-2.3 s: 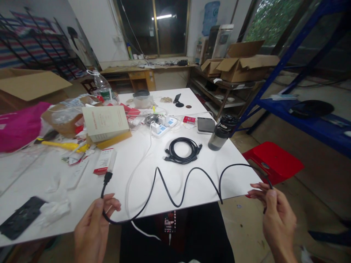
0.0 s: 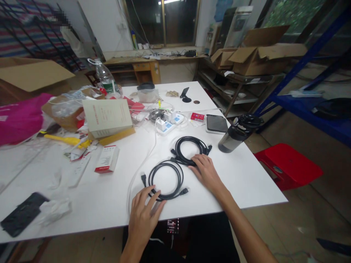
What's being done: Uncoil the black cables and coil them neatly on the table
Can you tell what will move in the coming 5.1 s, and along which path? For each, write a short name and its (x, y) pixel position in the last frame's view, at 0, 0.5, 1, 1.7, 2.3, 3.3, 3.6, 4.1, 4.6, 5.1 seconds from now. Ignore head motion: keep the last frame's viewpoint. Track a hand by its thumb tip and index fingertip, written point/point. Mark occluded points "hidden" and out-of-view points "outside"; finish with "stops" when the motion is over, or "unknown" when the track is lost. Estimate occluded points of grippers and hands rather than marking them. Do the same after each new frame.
black HDMI cable: (191, 150) (193, 148) (205, 161) (240, 197) (253, 195) (222, 211) (208, 206) (170, 246) (174, 221) (162, 178)
left hand: (162, 202)/(162, 192) (166, 196)/(165, 188) (165, 198)/(163, 192) (173, 222)/(175, 210) (191, 250)/(190, 238) (67, 219)/(80, 211) (106, 209)/(117, 203) (146, 208)/(158, 198) (139, 197)/(150, 194) (155, 172)/(152, 164)
right hand: (189, 166)/(188, 159) (196, 162)/(191, 160) unknown

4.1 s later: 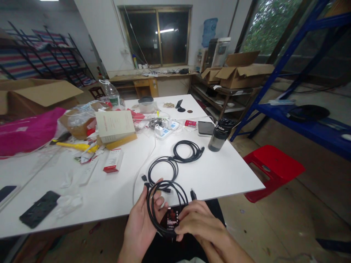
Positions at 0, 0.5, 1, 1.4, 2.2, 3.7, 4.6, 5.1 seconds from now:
black HDMI cable: (167, 208) (170, 195) (162, 172) stops
black HDMI cable: (188, 151) (188, 151) (188, 151) (188, 151) (188, 151) (208, 133) (188, 188) (188, 190)
left hand: (150, 187)/(158, 181) (145, 176)/(153, 173) (156, 164)/(153, 160) (154, 170)/(153, 165) (151, 168)/(148, 161) (167, 186)/(167, 181) (176, 202)/(177, 198) (179, 202)/(179, 194)
right hand: (187, 247)/(173, 242) (189, 224)/(174, 209) (171, 185)/(169, 183) (162, 200)/(166, 184) (174, 177)/(172, 170) (204, 131)/(210, 136) (202, 197)/(191, 192) (210, 195)/(198, 196)

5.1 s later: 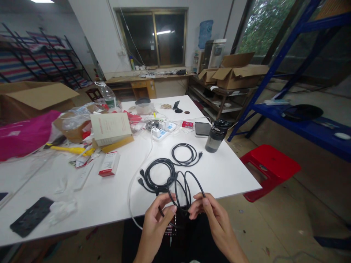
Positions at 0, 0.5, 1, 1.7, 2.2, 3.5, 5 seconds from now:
black HDMI cable: (184, 193) (213, 195) (218, 200) (162, 199) (166, 191) (160, 173) (165, 162)
black HDMI cable: (185, 154) (185, 154) (185, 154) (185, 154) (185, 154) (185, 154) (207, 164)
left hand: (175, 206)/(175, 197) (131, 200)/(136, 190) (122, 201)/(129, 195) (157, 192)/(154, 179) (151, 188)/(151, 174) (159, 190)/(161, 181) (169, 177)/(171, 168)

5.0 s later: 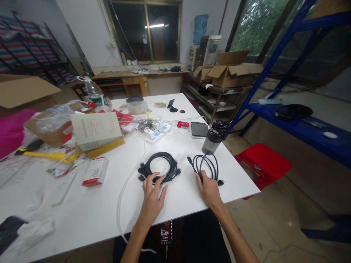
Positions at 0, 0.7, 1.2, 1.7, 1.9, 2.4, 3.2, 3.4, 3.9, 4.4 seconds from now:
black HDMI cable: (206, 169) (178, 210) (180, 212) (185, 208) (173, 211) (170, 211) (161, 170) stops
left hand: (165, 186)/(166, 176) (172, 224)/(178, 214) (65, 232)/(86, 217) (110, 216)/(124, 210) (137, 206)/(151, 199) (149, 200)/(156, 212) (152, 173)/(146, 166) (152, 173)/(146, 165) (151, 175)/(148, 165) (148, 173)/(145, 164)
right hand: (196, 175)/(198, 177) (187, 223)/(175, 217) (288, 214)/(289, 233) (271, 217)/(259, 213) (207, 232)/(199, 223) (184, 242)/(174, 234) (161, 189)/(161, 177) (162, 188)/(161, 177) (165, 186)/(165, 186) (165, 180)/(160, 176)

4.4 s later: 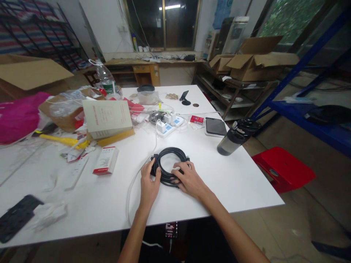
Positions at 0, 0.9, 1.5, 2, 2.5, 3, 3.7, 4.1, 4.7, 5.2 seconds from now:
black HDMI cable: (171, 166) (185, 175) (200, 161) (202, 160) (201, 161) (201, 160) (199, 159) (199, 156) (277, 143) (199, 204)
left hand: (158, 168)/(155, 158) (182, 188)/(178, 176) (177, 180)/(172, 161) (170, 173)/(166, 161) (170, 172)/(167, 162) (170, 172)/(167, 162) (168, 171)/(166, 164) (165, 189)/(165, 180) (153, 235)/(155, 221) (171, 229)/(177, 212)
right hand: (176, 177)/(171, 173) (183, 195)/(190, 187) (198, 179)/(204, 165) (207, 173)/(213, 165) (211, 170)/(214, 167) (205, 175)/(211, 168) (198, 175)/(201, 168) (197, 166)/(198, 165) (302, 159)/(271, 161) (213, 219)/(201, 220)

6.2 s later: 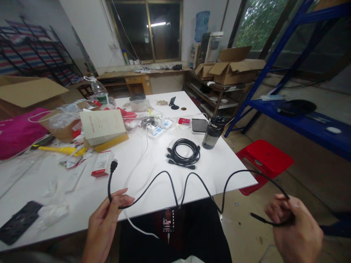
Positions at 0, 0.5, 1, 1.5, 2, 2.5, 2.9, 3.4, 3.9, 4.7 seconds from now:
black HDMI cable: (184, 152) (184, 152) (184, 152) (184, 152) (184, 152) (182, 145) (188, 133) (204, 134) (188, 179) (200, 201)
black HDMI cable: (186, 188) (169, 188) (165, 185) (158, 181) (156, 177) stops
left hand: (119, 195)/(125, 191) (154, 184)/(161, 178) (148, 177)/(157, 181) (151, 191)/(146, 178) (158, 191)/(158, 185) (157, 189)/(157, 183) (157, 190)/(157, 184) (159, 193)/(157, 184) (162, 221)/(169, 211) (105, 213)/(116, 203)
right hand: (284, 198)/(275, 198) (187, 219)/(175, 214) (173, 207)/(166, 205) (164, 196)/(159, 193) (181, 166)/(181, 158) (180, 153)/(180, 152) (191, 135)/(189, 140) (228, 116)/(220, 129) (210, 172)/(203, 182) (268, 191)/(256, 186)

